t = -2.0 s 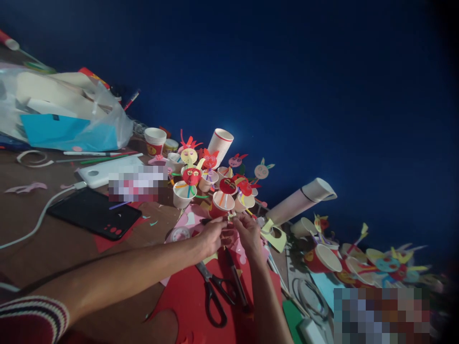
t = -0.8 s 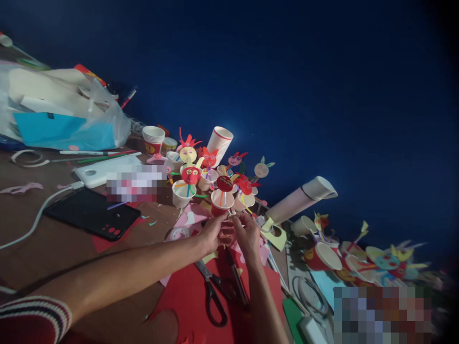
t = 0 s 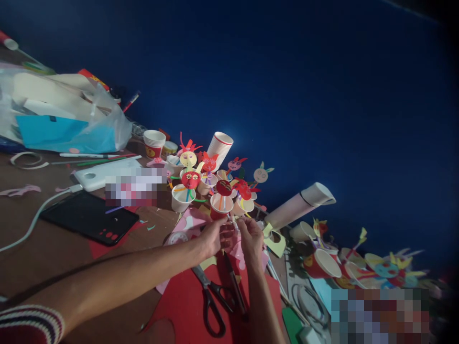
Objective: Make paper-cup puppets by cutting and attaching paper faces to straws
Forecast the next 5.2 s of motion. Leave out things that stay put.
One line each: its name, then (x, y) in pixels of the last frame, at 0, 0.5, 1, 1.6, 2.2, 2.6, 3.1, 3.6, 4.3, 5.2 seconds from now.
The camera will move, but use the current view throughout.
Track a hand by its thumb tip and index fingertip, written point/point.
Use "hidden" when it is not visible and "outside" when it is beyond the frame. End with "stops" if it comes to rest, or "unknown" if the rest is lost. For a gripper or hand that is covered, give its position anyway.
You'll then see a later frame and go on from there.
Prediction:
left hand: (229, 218)/(231, 224) (231, 222)/(230, 222) (232, 223)/(231, 223) (227, 224)/(228, 224) (226, 217)/(230, 222) (230, 224)/(231, 227) (226, 209)/(228, 198) (232, 212)/(231, 206) (227, 220)/(226, 219) (228, 222)/(226, 222)

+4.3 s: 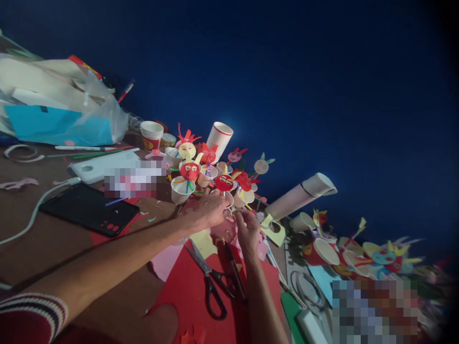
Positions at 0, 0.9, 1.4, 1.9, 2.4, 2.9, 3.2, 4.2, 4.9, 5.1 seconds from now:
right hand: (238, 213)/(235, 213) (236, 216)/(232, 216) (235, 216)/(230, 217) (235, 216)/(231, 217) (235, 217)/(231, 216) (236, 217)/(233, 216) (235, 217)/(232, 216) (234, 218)/(231, 217) (232, 220)/(228, 219) (231, 220)/(227, 219)

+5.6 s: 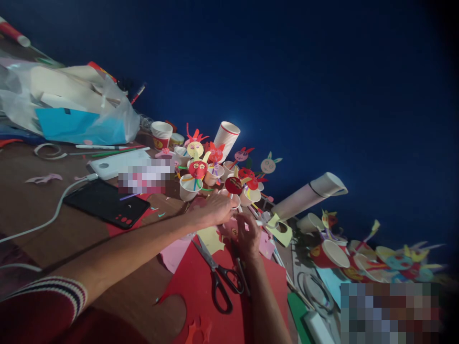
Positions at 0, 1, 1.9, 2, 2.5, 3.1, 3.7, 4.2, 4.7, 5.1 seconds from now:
right hand: (240, 218)/(235, 216) (243, 212)/(241, 214) (243, 212)/(238, 214) (243, 213)/(238, 215) (243, 214)/(238, 215) (239, 214)/(237, 214) (235, 215)/(239, 209) stops

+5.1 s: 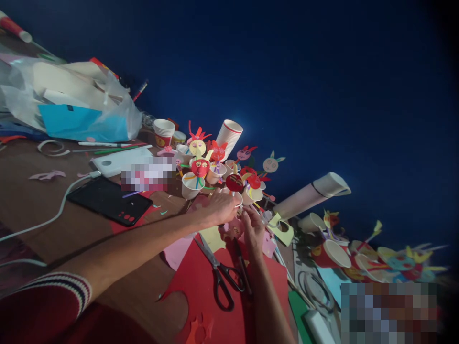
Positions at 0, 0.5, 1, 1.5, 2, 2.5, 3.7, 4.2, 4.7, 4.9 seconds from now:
black-handled scissors: (219, 270) (219, 270) (219, 270) (219, 270) (219, 270) (219, 270) (219, 270) (219, 270) (219, 270) (226, 278)
right hand: (244, 213)/(242, 208) (241, 213)/(239, 211) (241, 212)/(239, 208) (243, 211)/(238, 208) (254, 211)/(242, 208) (245, 212)/(238, 209) (276, 226)/(273, 235) (237, 282)/(244, 257) (248, 280)/(243, 273) (236, 298)/(229, 277)

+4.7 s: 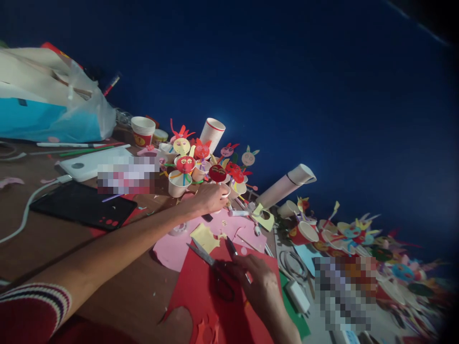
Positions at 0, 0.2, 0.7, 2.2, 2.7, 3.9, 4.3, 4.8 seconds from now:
red paper-cup puppet with red face: (219, 193) (219, 193) (214, 194) (218, 202) stops
black-handled scissors: (216, 269) (218, 268) (225, 282) (246, 249) stops
left hand: (225, 198)/(222, 201) (225, 198)/(222, 202) (221, 199)/(218, 204) (225, 213)/(221, 215) stops
right hand: (237, 266)/(233, 261) (228, 283)/(220, 266) (245, 300)/(231, 288) (251, 263)/(246, 250) (250, 265)/(247, 251) (250, 263)/(245, 253) (249, 263)/(247, 251) (249, 262)/(248, 249)

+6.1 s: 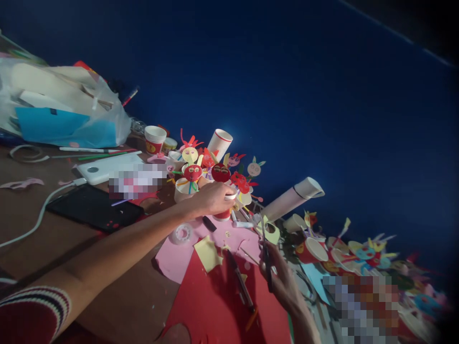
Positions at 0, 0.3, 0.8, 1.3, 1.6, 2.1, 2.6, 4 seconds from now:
red paper-cup puppet with red face: (223, 196) (227, 195) (225, 196) (223, 199) (225, 202) (226, 207) (231, 202) (213, 208)
black-handled scissors: (266, 250) (262, 229) (254, 235) (245, 250) (258, 251) stops
left hand: (230, 200)/(223, 202) (235, 201)/(228, 205) (228, 202)/(224, 208) (225, 206)/(223, 210) (229, 211)/(229, 213) (229, 216)/(229, 218) (239, 209)/(245, 206) (221, 224)/(219, 225)
right hand: (260, 261)/(261, 242) (254, 243)/(250, 230) (247, 246)/(249, 232) (252, 265)/(246, 255) (250, 222)/(241, 224) (232, 221)/(230, 223) (236, 217)/(234, 221) (223, 224)/(220, 226)

